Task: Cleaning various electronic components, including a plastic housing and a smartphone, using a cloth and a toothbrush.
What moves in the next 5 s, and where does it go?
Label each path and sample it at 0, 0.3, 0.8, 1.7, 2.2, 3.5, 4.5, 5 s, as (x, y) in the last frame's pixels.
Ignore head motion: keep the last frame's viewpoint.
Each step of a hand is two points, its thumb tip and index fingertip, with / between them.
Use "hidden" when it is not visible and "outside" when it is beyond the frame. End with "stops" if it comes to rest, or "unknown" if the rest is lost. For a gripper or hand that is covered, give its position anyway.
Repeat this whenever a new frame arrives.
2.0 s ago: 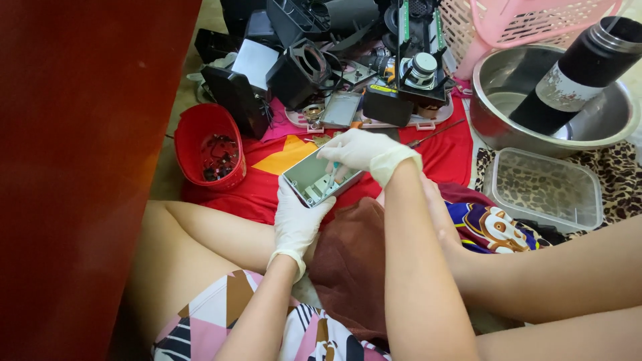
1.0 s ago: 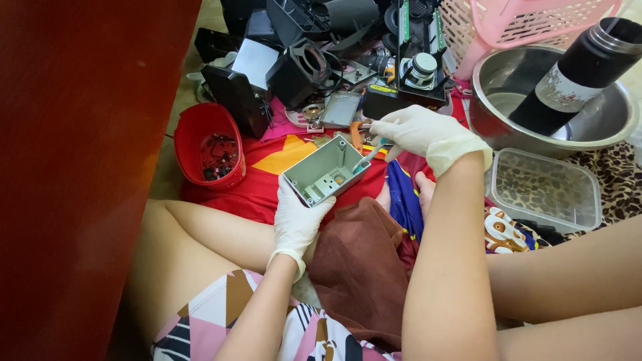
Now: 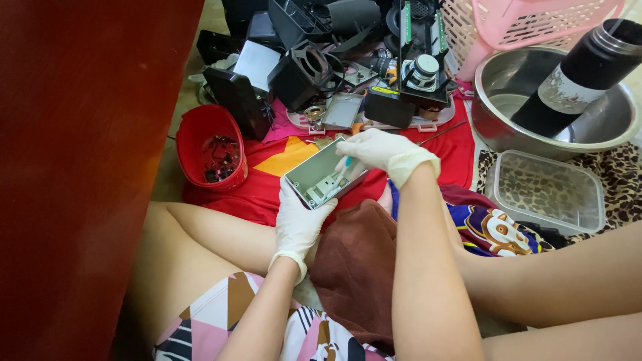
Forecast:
teal and white toothbrush: (346, 165) (375, 153) (344, 168) (323, 184) (334, 169) (339, 174) (332, 168) (320, 177)
right hand: (334, 145)/(336, 154) (374, 129)/(372, 140) (322, 149)/(329, 158) (304, 169)/(308, 178) (314, 161)/(319, 165) (328, 142)/(324, 153) (326, 145)/(319, 152) (315, 150)/(307, 158)

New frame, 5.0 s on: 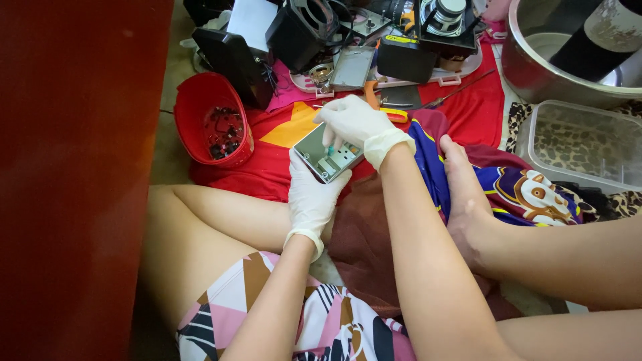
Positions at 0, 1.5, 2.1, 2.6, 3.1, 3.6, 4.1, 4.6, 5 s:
teal and white toothbrush: (332, 146) (344, 154) (342, 156) (344, 153) stops

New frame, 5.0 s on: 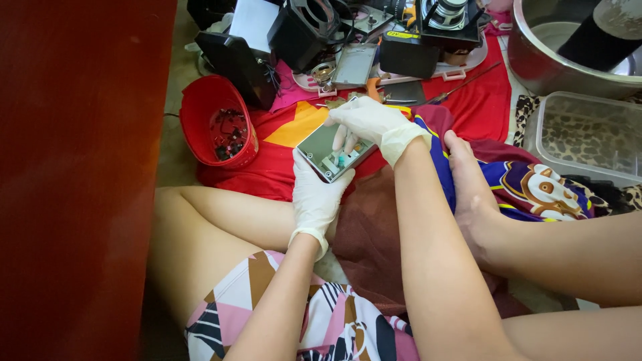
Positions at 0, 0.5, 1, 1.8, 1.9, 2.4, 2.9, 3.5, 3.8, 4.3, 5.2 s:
teal and white toothbrush: (345, 150) (345, 149) (349, 152) (349, 151) (348, 152) (352, 153) (354, 151) (366, 144) (365, 133) (368, 144) (367, 131)
right hand: (321, 114)/(324, 126) (323, 111)/(324, 121) (324, 114)/(328, 127) (326, 110)/(329, 122) (328, 111)/(331, 123) (331, 113)/(335, 130) (336, 113)/(341, 132) (335, 118)/(344, 136) (338, 113)/(343, 132) (339, 123)/(342, 140) (346, 98)/(346, 117)

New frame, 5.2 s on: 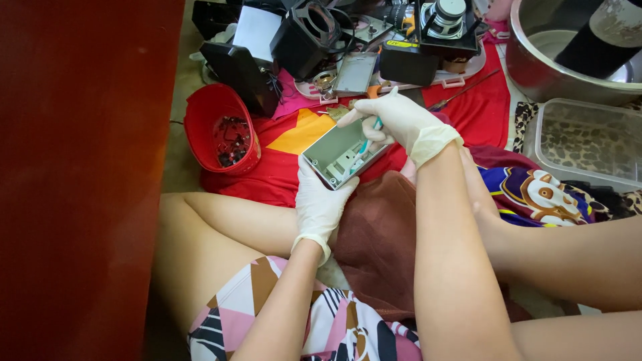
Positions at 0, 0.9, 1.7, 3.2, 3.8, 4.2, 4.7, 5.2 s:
teal and white toothbrush: (369, 138) (370, 139) (374, 140) (385, 138) (382, 143) (382, 140) (373, 148) (367, 149)
right hand: (349, 106)/(349, 124) (350, 103)/(344, 127) (350, 108)/(345, 132) (368, 116)/(365, 126) (372, 114)/(373, 124) (360, 119)/(366, 135) (347, 126)/(370, 153) (336, 124)/(368, 152)

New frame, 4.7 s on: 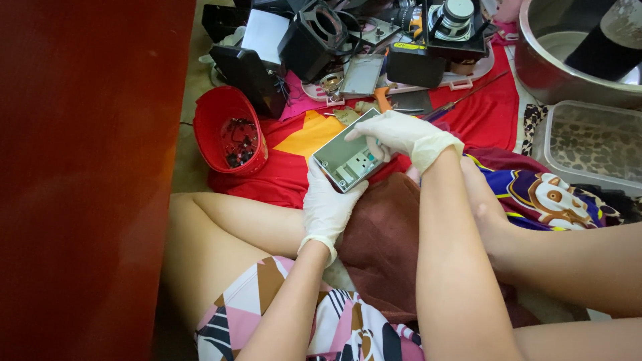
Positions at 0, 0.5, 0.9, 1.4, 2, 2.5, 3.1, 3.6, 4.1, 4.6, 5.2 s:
teal and white toothbrush: (377, 150) (370, 151) (368, 151) (367, 153) (365, 158) (365, 158) (364, 159) (364, 156) stops
right hand: (350, 128)/(374, 155) (339, 126)/(372, 154) (342, 124)/(373, 154) (342, 125)/(366, 154) (345, 138)/(363, 160) (342, 140)/(360, 157) (336, 139)/(357, 161) (335, 133)/(356, 160) (337, 128)/(348, 155) (340, 134)/(347, 158) (336, 129)/(338, 150)

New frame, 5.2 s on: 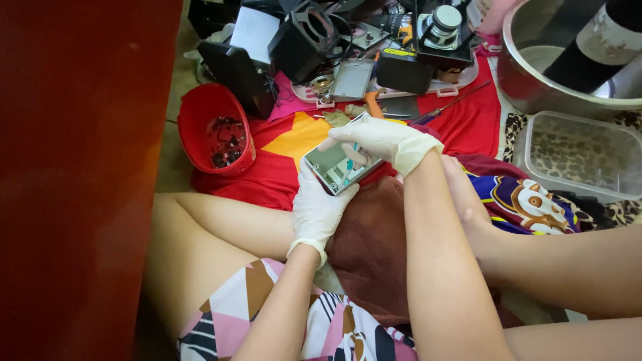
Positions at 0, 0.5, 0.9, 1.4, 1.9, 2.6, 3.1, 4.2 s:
teal and white toothbrush: (354, 155) (364, 158) (375, 145) (386, 132) (385, 139) (385, 129) (387, 126) (371, 150)
right hand: (327, 130)/(329, 151) (344, 152)/(337, 149) (354, 125)/(353, 121) (364, 110)/(374, 123) (369, 116)/(372, 127) (382, 109)/(379, 110) (379, 105)/(382, 118) (339, 128)/(351, 144)

